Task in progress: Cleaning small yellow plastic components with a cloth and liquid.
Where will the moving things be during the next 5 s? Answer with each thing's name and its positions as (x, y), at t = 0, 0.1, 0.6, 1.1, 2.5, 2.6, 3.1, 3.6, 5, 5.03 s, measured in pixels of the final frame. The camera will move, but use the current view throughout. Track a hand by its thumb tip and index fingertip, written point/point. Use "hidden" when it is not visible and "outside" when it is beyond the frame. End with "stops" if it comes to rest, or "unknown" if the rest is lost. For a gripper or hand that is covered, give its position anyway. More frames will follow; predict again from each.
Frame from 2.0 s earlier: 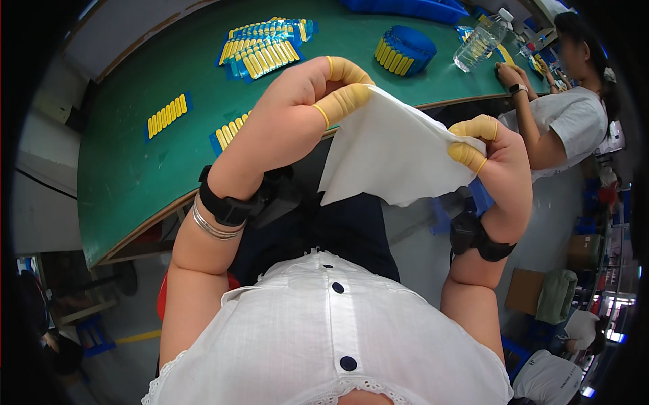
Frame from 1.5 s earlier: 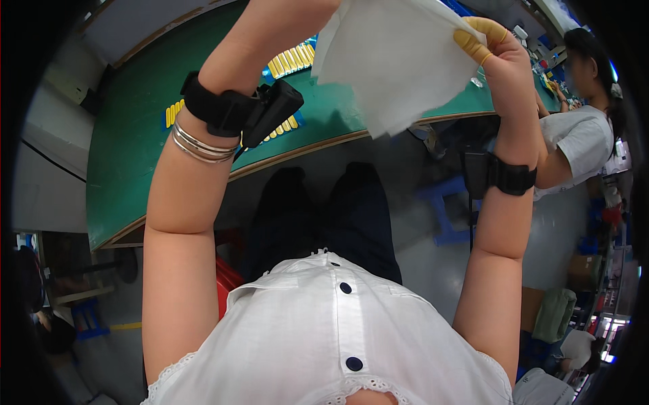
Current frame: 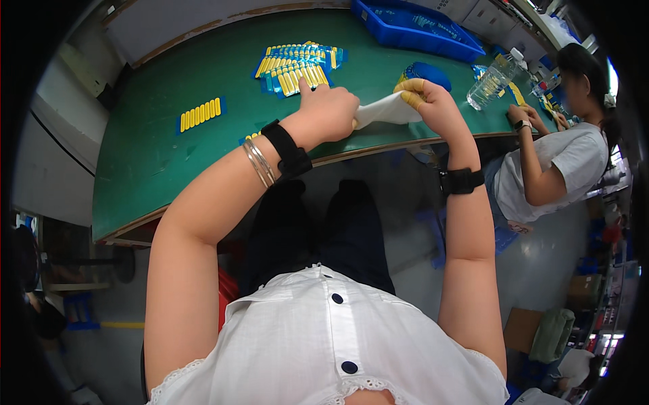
white cloth: (387, 110) (384, 99) (366, 118) (359, 110) (384, 112) (376, 116) (356, 124) (363, 124) stops
clear plastic bottle with white cap: (494, 80) (494, 80) (494, 80) (494, 80) (494, 80) (494, 80) (494, 80) (494, 80) (428, 148) (428, 148)
left hand: (354, 124)/(343, 115) (346, 98)/(342, 98) (333, 123)/(334, 119) (334, 100)/(335, 73) (375, 79)/(381, 73) (362, 77)/(367, 72) (253, 95)/(232, 67) (184, 74)/(187, 73) (176, 88)/(187, 79) (176, 88)/(188, 79)
right hand: (402, 95)/(399, 90) (402, 78)/(399, 73) (394, 116)/(390, 111) (385, 122)/(385, 109) (389, 107)/(389, 93) (384, 107)/(383, 94) (373, 115)/(376, 99) (475, 72)/(515, 81) (434, 173)/(432, 123) (435, 173)/(431, 123)

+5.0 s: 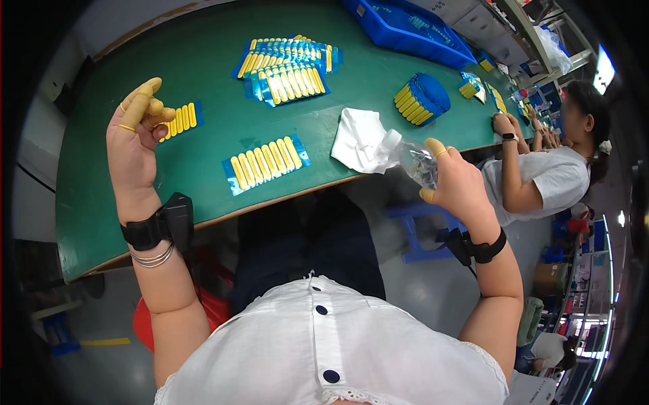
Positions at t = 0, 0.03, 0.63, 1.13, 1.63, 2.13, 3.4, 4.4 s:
clear plastic bottle with white cap: (424, 167) (424, 167) (432, 157) (414, 167) (493, 90) (476, 90) stops
left hand: (143, 93)/(157, 80) (144, 93)/(157, 80) (151, 92)/(164, 84) (139, 103)/(150, 91) (146, 136)/(148, 93) (145, 96)/(161, 78) (119, 145)/(167, 104) (163, 151)/(227, 103)
right hand: (428, 193)/(431, 143) (428, 192)/(430, 143) (447, 177)/(433, 132) (414, 191)/(418, 141) (474, 80)/(507, 81) (490, 105)/(511, 110) (425, 290)/(418, 282) (410, 160)/(403, 143)

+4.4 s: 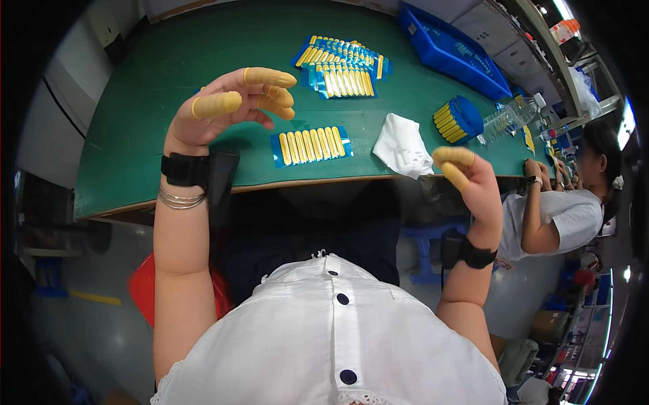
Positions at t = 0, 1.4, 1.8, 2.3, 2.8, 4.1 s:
white cloth: (402, 146) (371, 121) (351, 138) (365, 122) (411, 117) (327, 123)
left hand: (227, 103)/(288, 83) (379, 130)/(373, 114) (354, 142)/(348, 122) (355, 121)/(310, 71) (318, 156)/(304, 114) (300, 177)/(293, 169)
right hand: (441, 171)/(436, 155) (390, 125)/(370, 111) (373, 140)/(366, 115) (390, 124)/(369, 105) (421, 119)/(412, 103) (318, 133)/(315, 123)

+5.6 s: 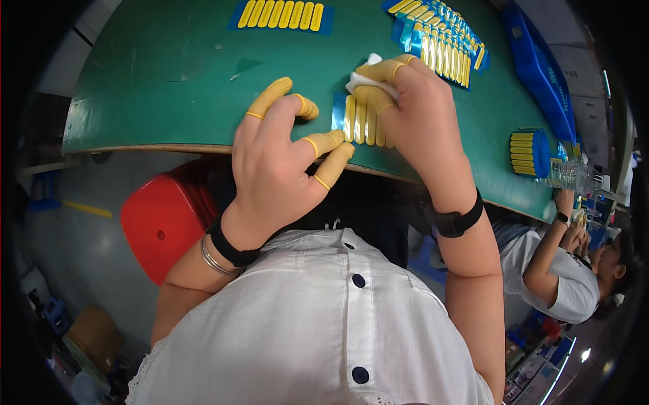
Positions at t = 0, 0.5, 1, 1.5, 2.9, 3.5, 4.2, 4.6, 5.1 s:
white cloth: (369, 80) (408, 91) (412, 84) (426, 94) (444, 98) (413, 108) (334, 14) (309, 19) (349, 22)
blue sheet of yellow components: (367, 122) (379, 120) (378, 127) (373, 178) (295, 17) outside outside (262, 16) (267, 8)
left hand: (337, 151)/(331, 135) (367, 171)/(364, 136) (374, 178)/(368, 118) (378, 190)/(369, 161) (326, 4)/(298, 4) outside outside (272, 3)/outside (261, 30)/(243, 13)
right hand: (365, 94)/(367, 81) (400, 103)/(403, 88) (409, 90)/(417, 78) (417, 93)/(432, 81) (433, 96)/(449, 84) (407, 97)/(407, 24) outside outside (343, 0)/outside

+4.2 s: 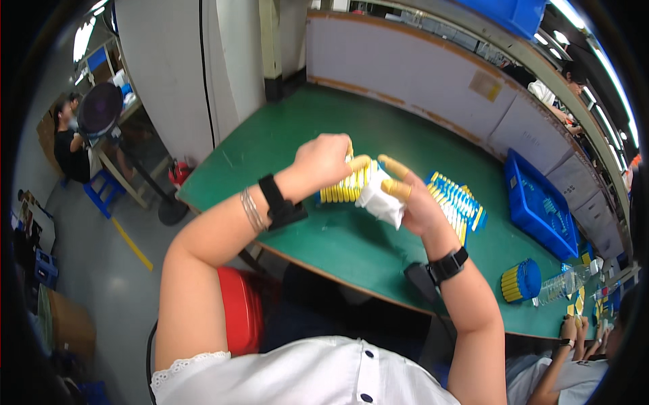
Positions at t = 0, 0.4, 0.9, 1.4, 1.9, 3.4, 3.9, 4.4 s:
white cloth: (382, 200) (369, 199) (390, 205) (457, 275) (464, 276) (441, 291) (438, 282) (429, 266)
blue sheet of yellow components: (357, 177) (342, 190) stops
blue sheet of yellow components: (453, 227) (453, 227) (453, 227) (453, 227) (436, 257) (424, 286) stops
left hand: (367, 164)/(343, 158) (349, 181)/(331, 172) (339, 199)/(331, 182) (416, 250)/(434, 213) (400, 292)/(420, 264) (407, 317)/(416, 301) (406, 317)/(416, 299) (398, 312)/(404, 296)
right hand: (383, 182)/(377, 160) (362, 182)/(369, 168) (388, 192)/(393, 171) (463, 270)/(465, 258) (477, 267)/(480, 256) (441, 293)/(441, 285) (433, 286)/(434, 277) (426, 272)/(426, 266)

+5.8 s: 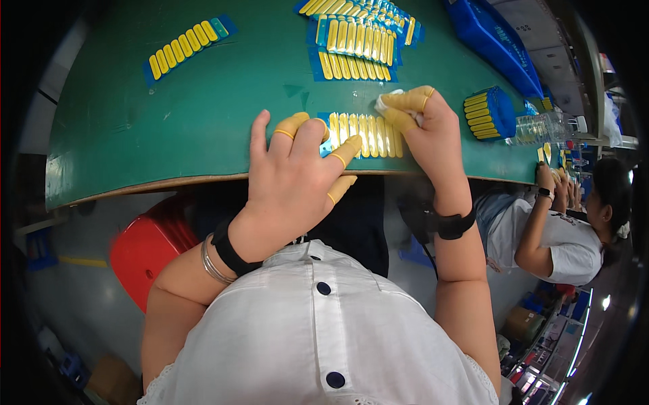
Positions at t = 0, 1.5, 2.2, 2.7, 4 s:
white cloth: (393, 105) (418, 116) (396, 124) (387, 110) (352, 96)
blue sheet of yellow components: (365, 136) (182, 48) stops
blue sheet of yellow components: (359, 42) (359, 42) (358, 119) (359, 124) (359, 132)
left hand: (342, 179)/(351, 144) (281, 77)/(275, 6) (348, 218)/(357, 149) (357, 192)/(362, 152) (335, 178)/(316, 131)
right hand: (388, 117)/(387, 106) (412, 109)/(419, 96) (397, 135)/(395, 125) (378, 117)/(377, 102) (351, 110)/(346, 96)

